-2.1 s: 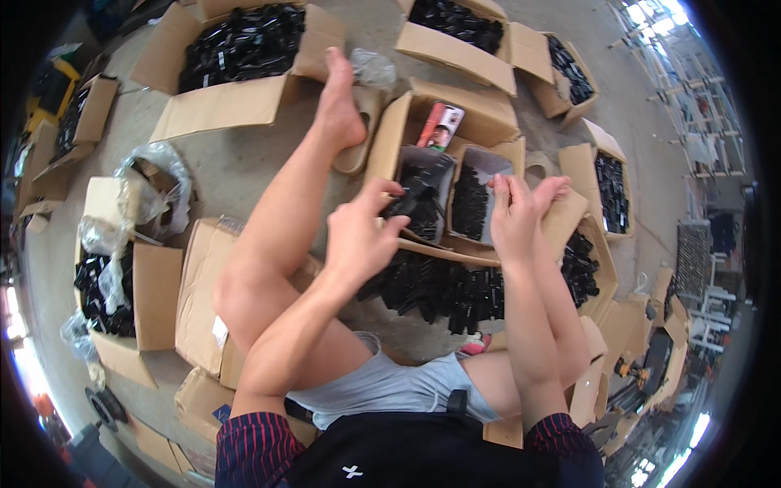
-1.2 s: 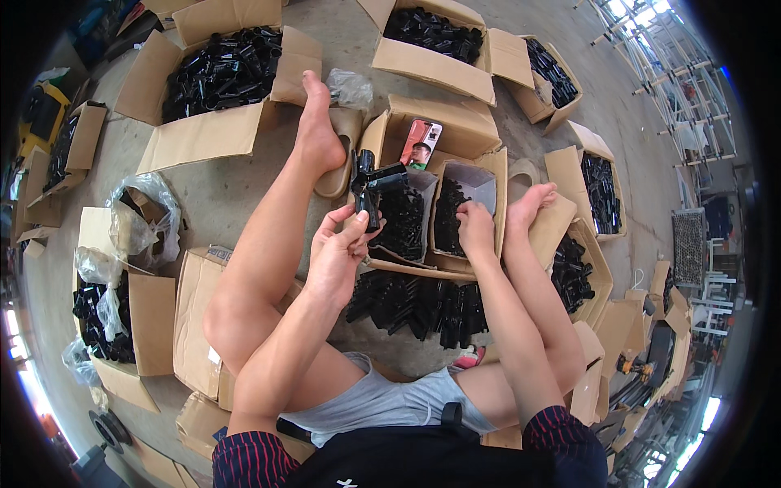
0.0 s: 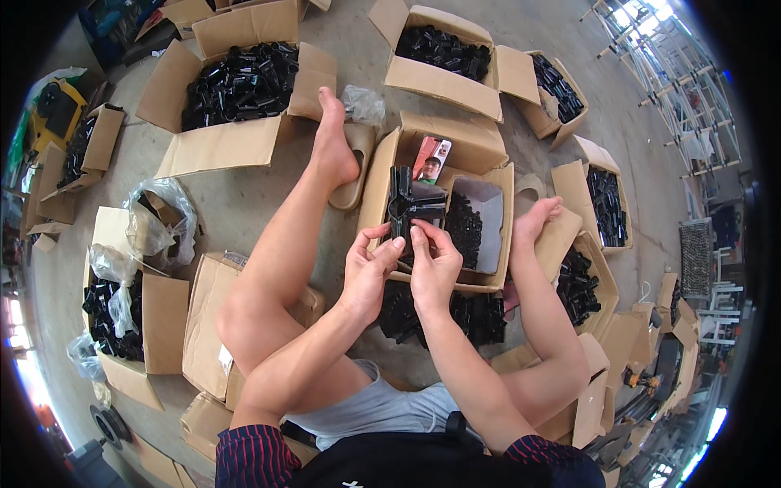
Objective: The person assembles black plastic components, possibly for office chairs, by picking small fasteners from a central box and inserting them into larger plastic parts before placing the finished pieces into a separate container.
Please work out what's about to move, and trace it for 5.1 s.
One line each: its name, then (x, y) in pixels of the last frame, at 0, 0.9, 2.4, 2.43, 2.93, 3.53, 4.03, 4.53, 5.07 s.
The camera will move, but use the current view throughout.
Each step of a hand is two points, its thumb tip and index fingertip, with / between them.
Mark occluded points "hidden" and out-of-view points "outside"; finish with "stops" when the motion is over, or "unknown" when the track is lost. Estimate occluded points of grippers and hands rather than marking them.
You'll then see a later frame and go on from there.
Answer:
black T-shaped pipe connector: (405, 209) (411, 210) (410, 210) (410, 210) (414, 210) (420, 217) (421, 221) (419, 216) (414, 217)
left hand: (399, 245)/(389, 231) (403, 250)/(391, 234) (404, 252)/(392, 232) (404, 251)/(392, 232) (407, 252)/(393, 231) (411, 254)/(398, 233) (412, 257)/(399, 236) (410, 258)/(399, 237) (401, 241)/(390, 231)
right hand: (414, 229)/(413, 224) (420, 232)/(421, 228) (419, 230)/(419, 231) (420, 230)/(419, 232) (420, 232)/(421, 234) (428, 238)/(427, 235) (427, 238)/(426, 235) stops

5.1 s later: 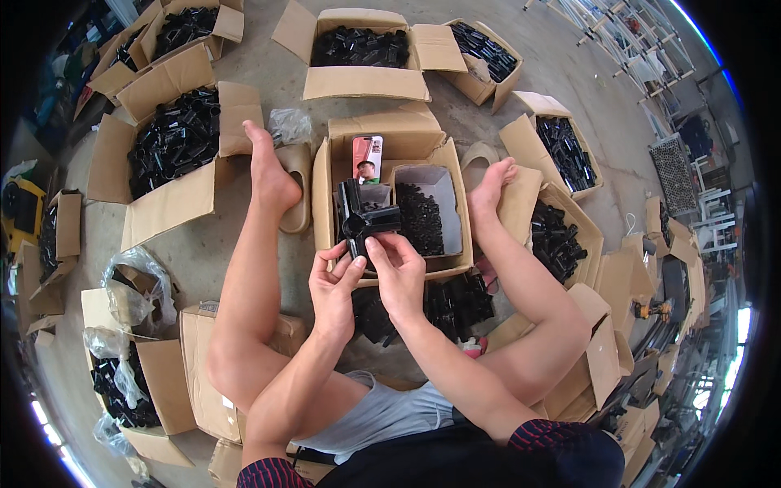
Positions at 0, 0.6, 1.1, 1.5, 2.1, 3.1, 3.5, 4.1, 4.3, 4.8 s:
black angled pipe connector: hidden hidden hidden hidden hidden hidden hidden (374, 308) (375, 310) (403, 280)
left hand: (354, 249)/(343, 242) (360, 260)/(346, 247) (358, 257)/(342, 244) (364, 260)/(349, 248) (361, 261)/(346, 248) (386, 278)/(384, 270) (360, 260)/(359, 258) (354, 260)/(354, 257) (368, 292)/(359, 297) (410, 308)/(413, 291)
right hand: (371, 241)/(370, 240) (375, 243)/(375, 241) (374, 243)/(374, 239) (378, 247)/(378, 242) (373, 248)/(373, 245) (505, 278)/(499, 271) (426, 319)/(429, 311) (376, 313)/(388, 296) (384, 317)/(392, 314) (408, 317)/(413, 314)

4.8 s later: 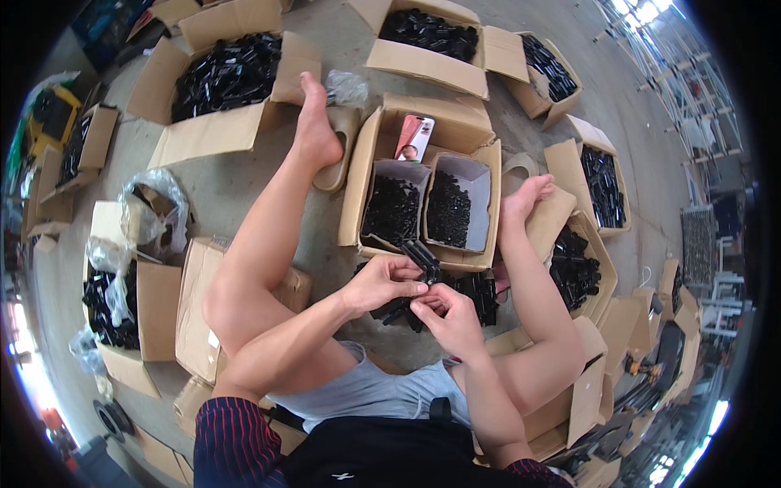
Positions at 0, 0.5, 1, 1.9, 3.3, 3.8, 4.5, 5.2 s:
black angled pipe connector: (422, 262) (439, 264) (443, 260) (426, 243) (320, 164) (333, 173) (366, 187) (379, 207)
small black bolt: hidden hidden hidden hidden hidden (385, 178) (371, 195) hidden
left hand: (424, 290)/(430, 275) (429, 280)/(436, 270) (432, 280)/(441, 272) (415, 266)/(418, 249) (324, 186)/(315, 169) (333, 191)/(338, 173) (366, 210)/(363, 198) (385, 226)/(381, 215)
right hand: (419, 298)/(425, 297) (445, 275)/(449, 251) (453, 264)/(458, 248) (443, 252)/(459, 220) (399, 200)/(399, 190) (387, 187)/(387, 172) (373, 198)/(381, 192) (392, 223)/(393, 216)

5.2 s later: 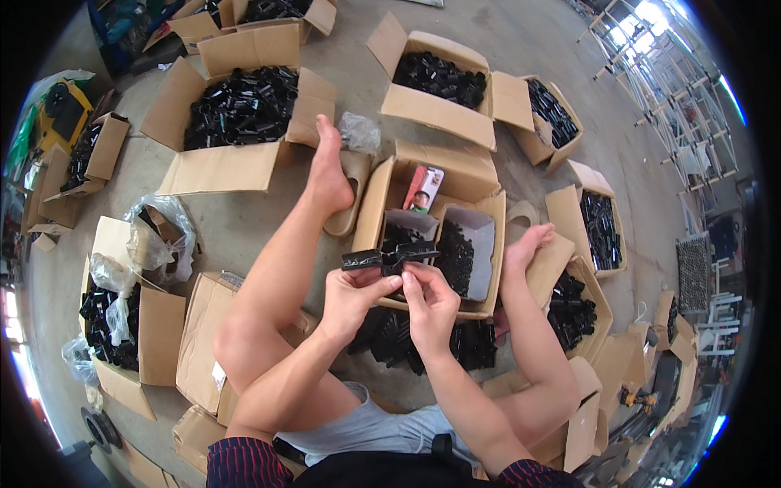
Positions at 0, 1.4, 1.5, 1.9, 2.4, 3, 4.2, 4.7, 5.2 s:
black angled pipe connector: (390, 259) (391, 254) (384, 254) (383, 247) (385, 248) (381, 245) stops
left hand: (397, 280)/(394, 269) (380, 261)/(389, 257) (377, 259)/(382, 254) (376, 260)/(374, 253) (381, 266)/(372, 256) (383, 267)/(369, 253) (384, 268)/(370, 255) (379, 265)/(367, 252) (378, 264)/(367, 251)
right hand: (404, 277)/(405, 270) (457, 245)/(460, 243) (453, 242)/(457, 240) (454, 238)/(456, 237) (399, 256)/(398, 249) (394, 250)/(393, 243) stops

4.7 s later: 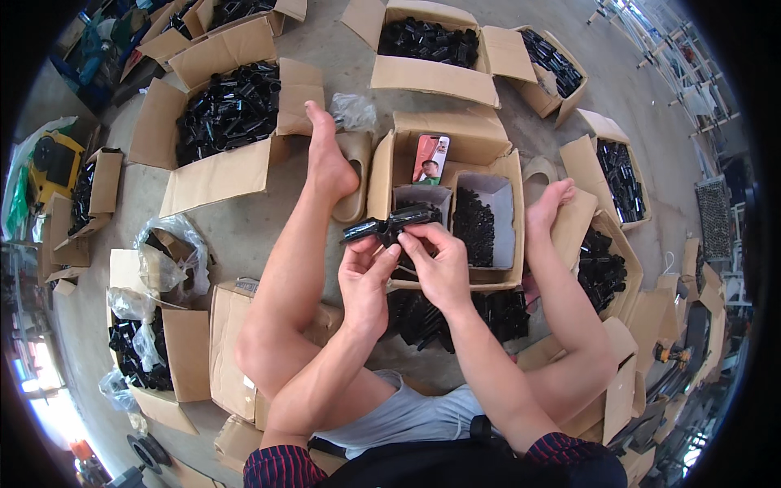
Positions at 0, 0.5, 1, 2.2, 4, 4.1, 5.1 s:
black angled pipe connector: (390, 227) (390, 225) (386, 229) (400, 239) (391, 324) (392, 322) (452, 350)
left hand: (393, 249)/(379, 236) (391, 248)/(378, 235) (389, 252)/(376, 239) (402, 265)/(393, 244) (403, 335)/(397, 310) (404, 335)/(398, 311) (447, 334)/(454, 319)
right hand: (404, 236)/(403, 230) (401, 235)/(402, 228) (403, 240)/(404, 234) (418, 252)/(419, 244) (473, 316)/(496, 303) (472, 315)/(494, 303) (508, 360)/(514, 359)

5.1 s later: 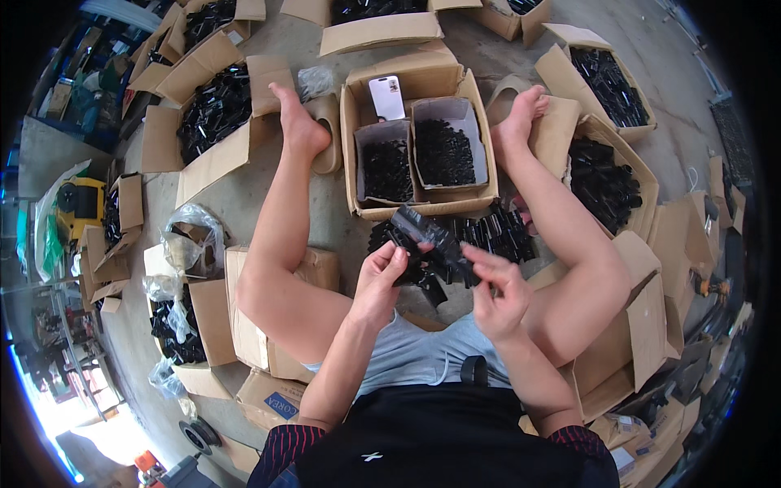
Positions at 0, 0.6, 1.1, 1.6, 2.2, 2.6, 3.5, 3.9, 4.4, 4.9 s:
black angled pipe connector: (417, 266) (415, 261) (313, 208) (282, 191) (307, 188) (319, 184) (342, 183) (348, 183) stops
black connector half shell: (430, 238) (422, 258) (317, 203) (288, 187) (312, 183) (323, 179) (346, 178) (352, 178) stops
small black bolt: hidden hidden hidden hidden hidden (335, 177) (351, 176) (358, 178) (360, 176) hidden
left hand: (403, 247)/(418, 236) (400, 251)/(412, 230) (311, 202)/(311, 186) (299, 193)/(288, 177) (303, 184)/(306, 168) (312, 184)/(327, 168) (343, 184)/(353, 170) (349, 185)/(358, 172) (349, 181)/(357, 167) (356, 182)/(351, 173)
right hand: (479, 271)/(481, 266) (453, 290)/(459, 291) (430, 228)/(427, 211) (393, 159)/(385, 156) (378, 147)/(380, 144) (341, 173)/(343, 170) (355, 178)/(359, 174) (363, 182)/(366, 176) (364, 179)/(368, 171) (360, 200)/(362, 175)

